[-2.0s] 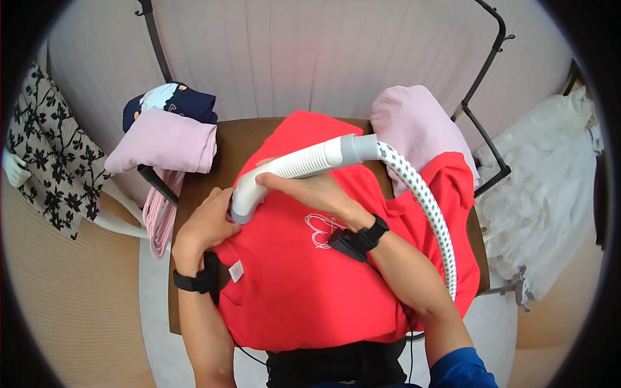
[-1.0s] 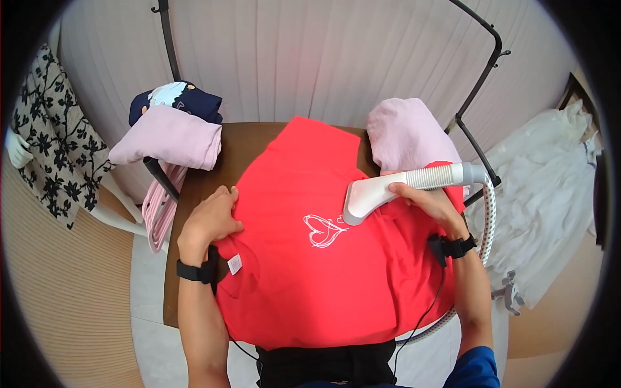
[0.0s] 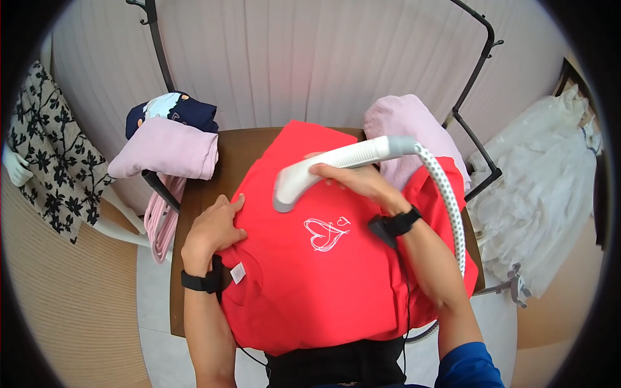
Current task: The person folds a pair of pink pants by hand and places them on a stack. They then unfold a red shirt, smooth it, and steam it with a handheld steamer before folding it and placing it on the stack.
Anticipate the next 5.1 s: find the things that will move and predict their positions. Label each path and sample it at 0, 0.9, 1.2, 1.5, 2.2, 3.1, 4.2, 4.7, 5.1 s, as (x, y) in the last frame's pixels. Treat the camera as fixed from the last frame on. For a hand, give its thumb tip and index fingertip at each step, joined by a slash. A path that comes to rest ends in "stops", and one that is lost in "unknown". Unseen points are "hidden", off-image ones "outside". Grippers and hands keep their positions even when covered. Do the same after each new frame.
white handheld steamer wand: (335, 160) (402, 153) (408, 152) (414, 143) (365, 161) (355, 146) (384, 140) stops
left hand: (242, 236)/(240, 199) (245, 237)/(240, 202) (245, 241)/(238, 206) (239, 233)/(224, 221) (238, 180)/(247, 177) (247, 183)/(241, 177) stops
right hand: (316, 169)/(310, 163) (386, 160)/(379, 158) (392, 162)/(386, 162) (398, 146)/(393, 144) (344, 165)/(338, 156) (336, 155)/(334, 157) (370, 149)/(366, 151) (370, 148)/(369, 154) (370, 148)/(371, 155)

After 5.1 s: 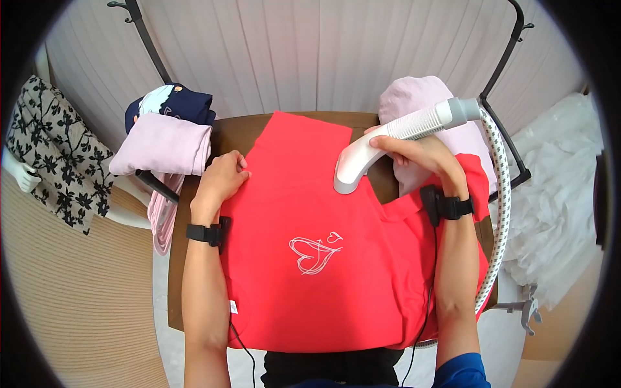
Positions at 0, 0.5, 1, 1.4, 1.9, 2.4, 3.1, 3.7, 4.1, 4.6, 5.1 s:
white handheld steamer wand: (398, 131) (397, 130) (389, 130) (318, 122) (297, 131) (393, 139) (336, 123) (340, 119) (398, 126) (354, 112) (313, 110)
left hand: (246, 175)/(240, 170) (245, 174)/(239, 170) (248, 176)/(242, 169) (235, 168)/(244, 159) (236, 171)/(251, 152) (243, 172)/(249, 153) (272, 185)/(264, 147) (281, 193)/(264, 144) stops
right hand: (378, 142)/(380, 149) (377, 142)/(375, 144) (370, 140)/(366, 136) (290, 133)/(293, 122) (276, 138)/(281, 143) (378, 140)/(373, 142) (318, 126)/(319, 121) (321, 122)/(325, 130) (385, 127)/(383, 137) (340, 109)/(344, 118) (295, 108)/(302, 115)

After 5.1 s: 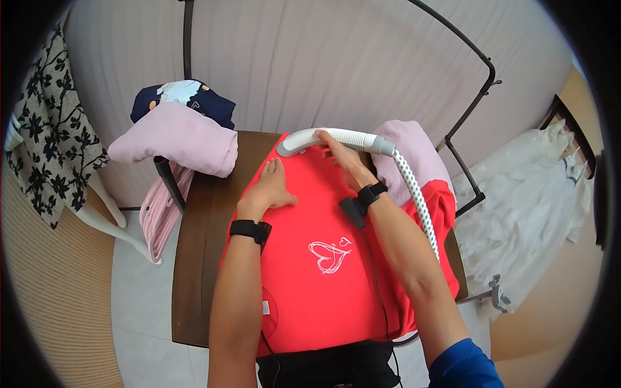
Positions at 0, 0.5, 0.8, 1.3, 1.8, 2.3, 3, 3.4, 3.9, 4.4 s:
red shirt with heart print: (332, 255) (337, 260) (341, 260) (336, 261) (336, 262) (337, 261) (352, 262) (338, 262) (333, 261) (338, 262)
white handheld steamer wand: (332, 137) (404, 166) (429, 183) (445, 189) (443, 190) (443, 189) (445, 191) (448, 190) (470, 205) (448, 260)
left hand: (293, 206)/(275, 160) (289, 201)/(274, 160) (288, 202)/(274, 163) (287, 203)/(275, 167) (288, 202)/(277, 167) (291, 201)/(279, 166) (333, 289)/(320, 239) (304, 314)/(297, 241) (250, 318)/(258, 238) (270, 316)/(263, 239)
right hand: (320, 133)/(319, 140) (392, 163)/(385, 166) (434, 183)/(422, 172) (455, 190)/(440, 178) (455, 189)/(441, 177) (453, 190)/(440, 179) (452, 190)/(440, 178) (456, 190)/(442, 178) (478, 210)/(467, 196) (467, 264)/(450, 247)

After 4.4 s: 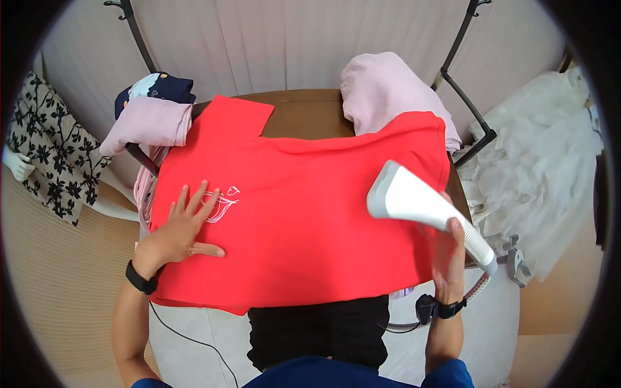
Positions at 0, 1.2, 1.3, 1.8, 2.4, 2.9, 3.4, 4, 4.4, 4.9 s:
red shirt with heart print: (296, 213) (292, 218) (293, 217) (302, 222) (288, 223) (276, 224) (272, 224) (293, 223) (290, 221) (280, 220)
white handheld steamer wand: (432, 210) (421, 247) (422, 247) (422, 256) (422, 246) (414, 216) (308, 148) (335, 136) (397, 133) (388, 134)
left hand: (221, 269)/(216, 195) (251, 250)/(238, 186) (247, 255)/(236, 188) (244, 268)/(230, 198) unknown
right hand: (455, 217)/(439, 194) (444, 256)/(428, 232) (447, 258)/(431, 234) (447, 266)/(432, 243) (447, 257)/(430, 234) (441, 225)/(422, 197) (286, 154)/(285, 150) (304, 148)/(300, 143) (380, 141)/(375, 140) (368, 140)/(364, 136)

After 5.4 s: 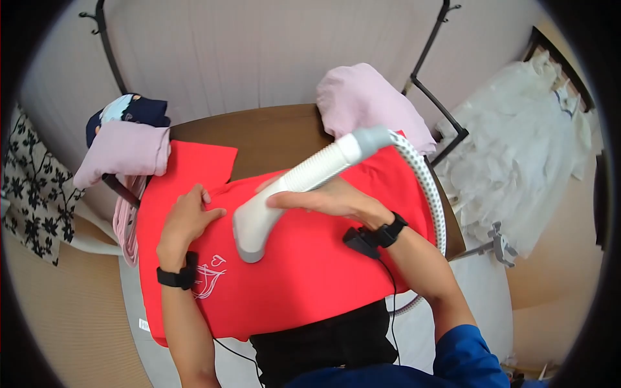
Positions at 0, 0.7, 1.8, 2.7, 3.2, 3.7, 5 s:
red shirt with heart print: (288, 247) (287, 243) (285, 258) (280, 242) (278, 244) (273, 219) (285, 245)
white handheld steamer wand: (306, 178) (384, 180) (313, 207) (414, 204) (391, 196) (305, 232) (441, 228)
right hand: (272, 203)/(268, 197) (371, 194)/(358, 183) (288, 237)/(274, 216) (410, 215)/(396, 200) (382, 209)/(368, 189) (274, 269)/(260, 246) (437, 240)/(425, 220)

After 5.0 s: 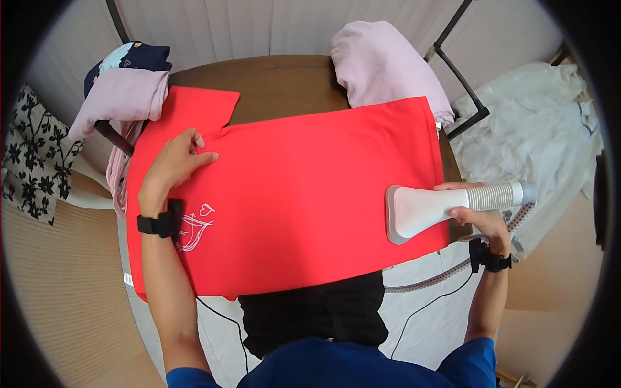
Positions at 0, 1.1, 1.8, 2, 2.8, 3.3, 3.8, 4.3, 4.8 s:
red shirt with heart print: (281, 199) (280, 198) (286, 198) (284, 198) (282, 195) (286, 186) (290, 178) (288, 179) (278, 178)
white handheld steamer wand: (454, 203) (378, 255) (455, 245) (446, 229) (389, 163) (384, 131) (386, 123) (388, 120) (369, 141)
left hand: (214, 156)/(197, 150) (215, 157)/(198, 150) (212, 156)/(198, 149) (213, 167)/(199, 152) (234, 239)/(218, 159) unknown
right hand: (448, 215)/(437, 191) (353, 283)/(335, 248) (446, 263)/(437, 233) (446, 246)/(433, 211) (393, 163)/(375, 149) (388, 128)/(371, 118) (386, 119)/(371, 107) (388, 118)/(373, 105) (374, 140)/(356, 127)

